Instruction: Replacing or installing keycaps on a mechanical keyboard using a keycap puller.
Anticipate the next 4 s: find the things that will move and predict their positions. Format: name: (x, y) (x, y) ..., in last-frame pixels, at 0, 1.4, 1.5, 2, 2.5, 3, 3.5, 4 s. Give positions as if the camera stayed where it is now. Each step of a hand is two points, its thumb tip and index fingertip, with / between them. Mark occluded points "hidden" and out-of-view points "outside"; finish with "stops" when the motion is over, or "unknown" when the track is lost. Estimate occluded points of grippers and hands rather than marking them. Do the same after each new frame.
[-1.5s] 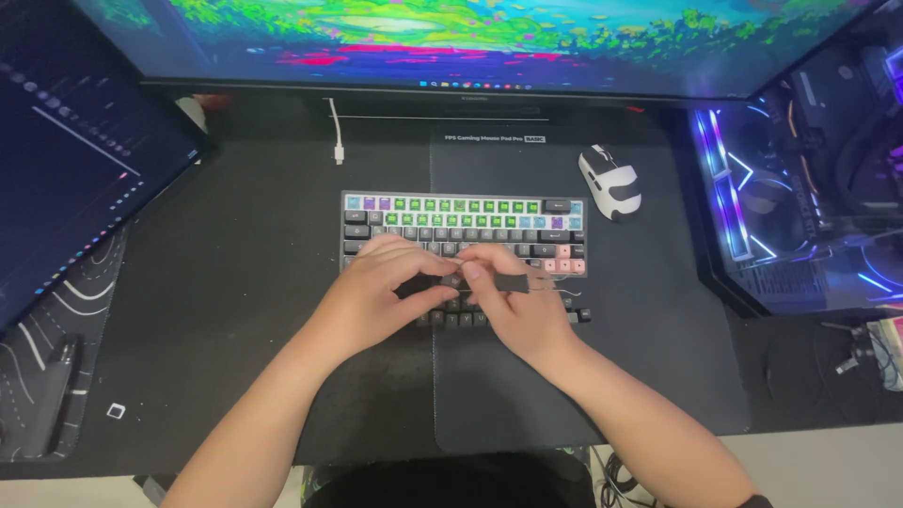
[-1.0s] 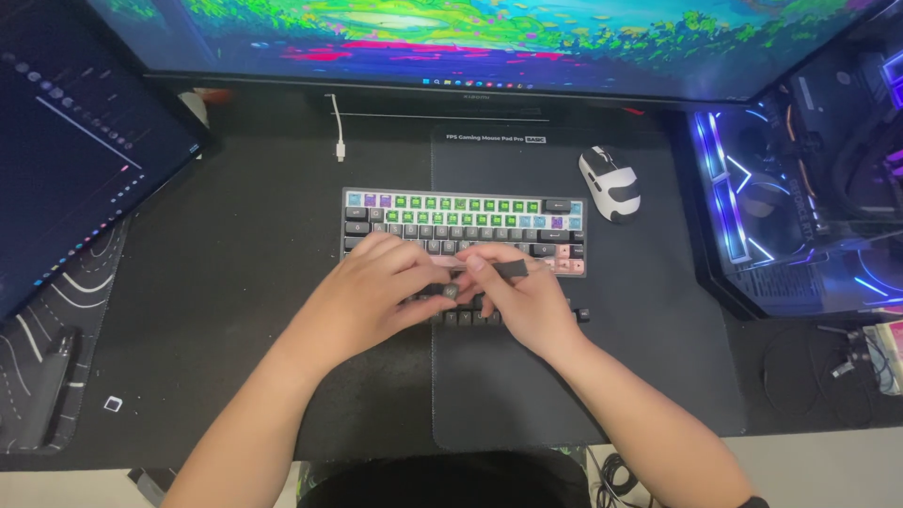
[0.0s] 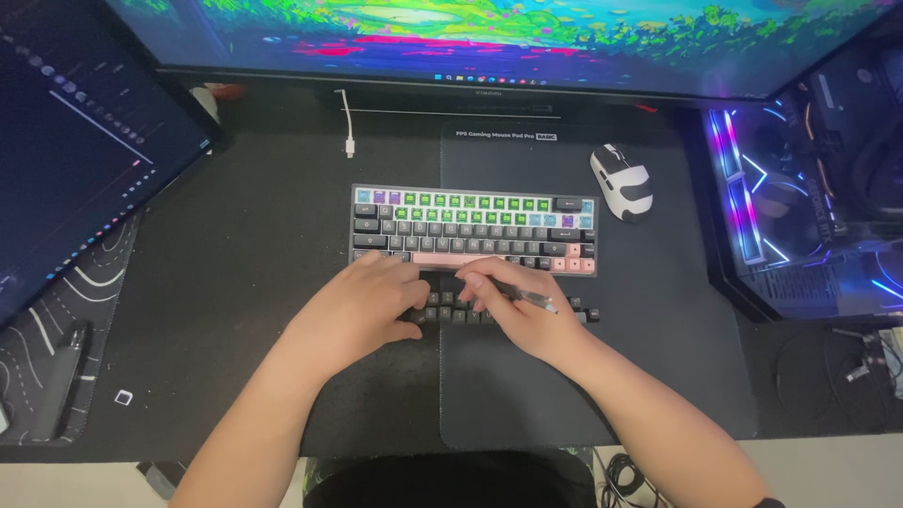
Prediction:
black-handled wire keycap puller: (516, 292) (483, 237) (458, 222) (384, 190) (435, 188) (511, 263) (526, 262) (526, 290)
gray letter keycap: (385, 212) (385, 212) (385, 212) (389, 216) (393, 220) (457, 275) (399, 310) (397, 316)
left hand: (410, 337)/(407, 317) (354, 250)/(351, 250) (341, 232)/(335, 218) (350, 222)/(341, 204) (395, 237)/(394, 206) (452, 289)/(455, 265) (404, 322)/(403, 308) (390, 334)/(381, 322)
right hand: (474, 275)/(459, 282) (458, 224)/(445, 211) (421, 221)/(416, 211) (373, 196)/(385, 217) (396, 182)/(402, 226) (464, 263)/(466, 260) (479, 248)/(468, 255) (475, 278)/(465, 292)

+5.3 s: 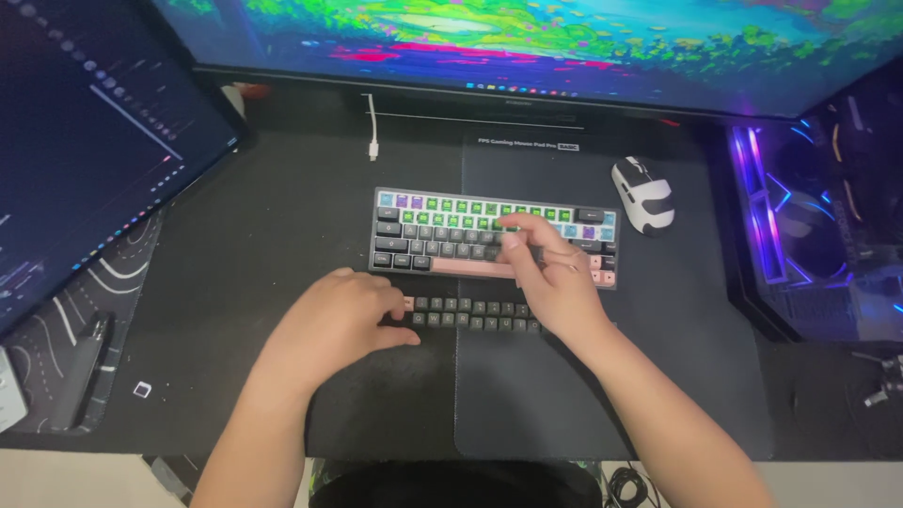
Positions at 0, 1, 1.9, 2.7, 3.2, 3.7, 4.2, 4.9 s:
black-handled wire keycap puller: (536, 254) (376, 182) (450, 185) (688, 266) (650, 278) (647, 277) (645, 278) (669, 263)
black Tab keycap: hidden hidden (372, 221) (323, 296) (390, 328) (408, 370) (400, 327) (405, 319)
left hand: (410, 340)/(394, 324) (361, 215)/(365, 202) (350, 216)/(354, 210) (326, 322)/(316, 290) (390, 347)/(386, 321) (405, 379)/(402, 357) (392, 343)/(394, 321) (400, 339)/(394, 303)
right hand: (511, 239)/(499, 227) (376, 190)/(389, 195) (416, 175)/(410, 216) (652, 233)/(628, 248) (612, 253)/(598, 256) (610, 252)/(599, 255) (609, 254)/(595, 256) (626, 238)/(628, 243)

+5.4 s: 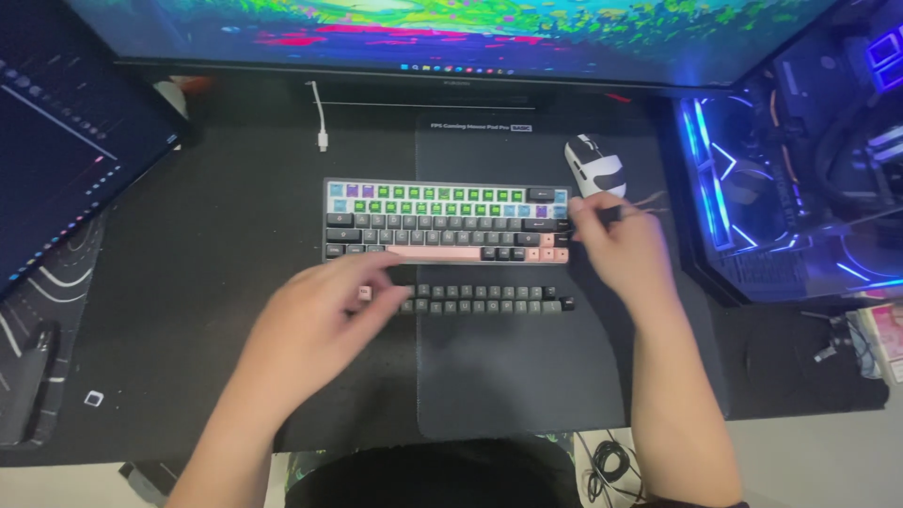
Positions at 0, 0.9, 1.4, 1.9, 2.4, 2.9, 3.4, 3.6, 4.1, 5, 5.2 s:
black-handled wire keycap puller: (610, 214) (631, 211) (591, 234) (637, 206) (620, 211) (621, 210) (529, 237) (415, 229) (332, 186) (350, 177) (352, 184)
small black keycap: hidden hidden (529, 261) (539, 292) (547, 320) stops
left hand: (394, 298)/(402, 263) (566, 236)/(565, 207) (527, 268)/(529, 248) (562, 330)/(557, 319) (545, 328)/(532, 309) (556, 335)/(530, 312) (334, 206)/(343, 198) (297, 210)/(303, 194) (295, 218)/(301, 200) (322, 229)/(321, 208) (322, 237)/(319, 215)
right hand: (576, 203)/(575, 217) (588, 193)/(562, 217) (544, 231)/(532, 231) (606, 178)/(583, 192) (586, 185)/(567, 200) (615, 179)/(570, 196) (495, 223)/(479, 218) (379, 230)/(372, 227) (322, 191)/(334, 216) (323, 175)/(335, 211) (319, 184)/(332, 213)

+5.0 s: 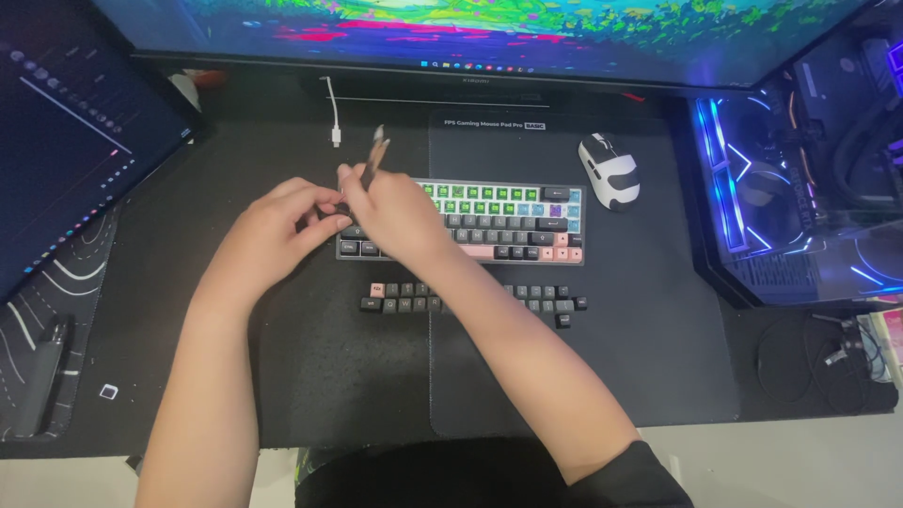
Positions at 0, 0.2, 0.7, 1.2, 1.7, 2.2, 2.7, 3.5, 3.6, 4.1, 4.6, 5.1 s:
black-handled wire keycap puller: (370, 172) (372, 179) (451, 259) (470, 262) (473, 261) (472, 264) (473, 263) (478, 260) (478, 261) (476, 260) (457, 296) (456, 286)
black Caps Lock keycap: (343, 210) (347, 218) (379, 274) (410, 301) (353, 332) (368, 324) stops
left hand: (340, 224)/(339, 203) (340, 232)/(337, 210) (392, 291)/(392, 266) (405, 299)/(415, 279) (352, 350)/(348, 331) (364, 342)/(346, 313) (377, 339)/(357, 301) (371, 340)/(356, 303) (370, 340)/(359, 304) (370, 340)/(361, 313) (385, 346)/(374, 288) (377, 344)/(352, 292)
right hand: (343, 170)/(353, 206) (340, 179)/(351, 208) (390, 267)/(394, 249) (424, 264)/(415, 263) (427, 258)/(411, 269) (429, 264)/(421, 269) (431, 264)/(423, 267) (436, 258)/(426, 267) (436, 258)/(426, 268) (433, 257)/(423, 265) (452, 305)/(485, 320) (438, 302)/(444, 284)

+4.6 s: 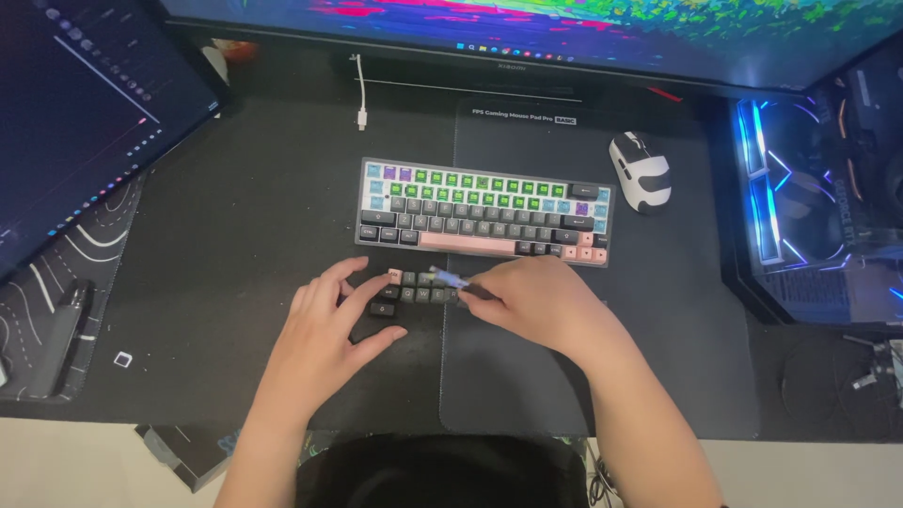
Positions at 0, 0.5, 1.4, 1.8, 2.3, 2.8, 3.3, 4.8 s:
black-handled wire keycap puller: (476, 289) (475, 279) (460, 196) (393, 189) (426, 149) (494, 267) (498, 261) (493, 275)
gray letter keycap: (398, 205) (398, 205) (398, 205) (395, 201) (391, 197) (440, 267) (437, 281) (397, 308)
left hand: (399, 335)/(392, 275) (390, 332)/(369, 278) (364, 312)/(347, 281) (352, 196)/(364, 179) (388, 214)/(391, 181) (432, 281)/(437, 256) (432, 288)/(443, 266) (396, 326)/(399, 301)
right hand: (469, 298)/(503, 316) (457, 294)/(463, 276) (436, 197)/(424, 194) (385, 190)/(397, 188) (397, 155)/(395, 220) (458, 253)/(448, 272) (462, 253)/(445, 273) (456, 265)/(455, 253)

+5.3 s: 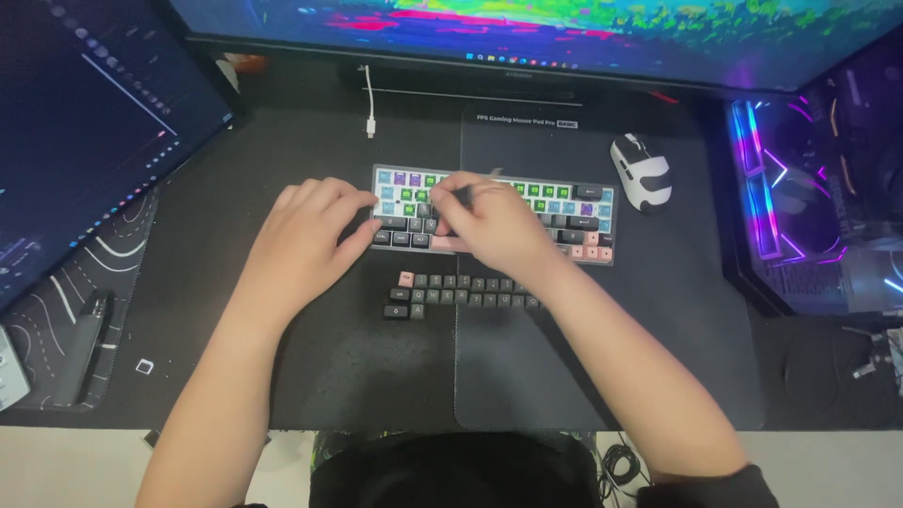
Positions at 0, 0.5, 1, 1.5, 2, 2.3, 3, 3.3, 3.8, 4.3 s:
black-handled wire keycap puller: (463, 196) (437, 164) (494, 236) (533, 270) (523, 277) (529, 269) (448, 198) (459, 163) (523, 276) (526, 281)
gray letter keycap: (423, 210) (422, 211) (451, 255) (445, 306) (433, 314) (431, 312) (431, 313) (431, 313) hidden hidden
gray letter keycap: (440, 211) (440, 211) (440, 211) (440, 211) (440, 211) (440, 211) (437, 211) (436, 211) (463, 276) (462, 279)
left hand: (373, 229)/(372, 205) (391, 233)/(395, 204) (437, 266)/(448, 246) (439, 320)/(445, 306) (433, 331)/(436, 313) (433, 326)/(436, 309) (407, 246)/(413, 219) (412, 237)/(416, 213) (461, 289)/(468, 260) (455, 287)/(452, 271)
right hand: (433, 203)/(427, 213) (413, 171)/(429, 207) (454, 224)/(457, 256) (500, 255)/(487, 245) (489, 260)/(478, 252) (480, 250)/(478, 245) (428, 206)/(434, 215) (434, 167)/(439, 218) (476, 259)/(462, 262) (488, 258)/(473, 246)

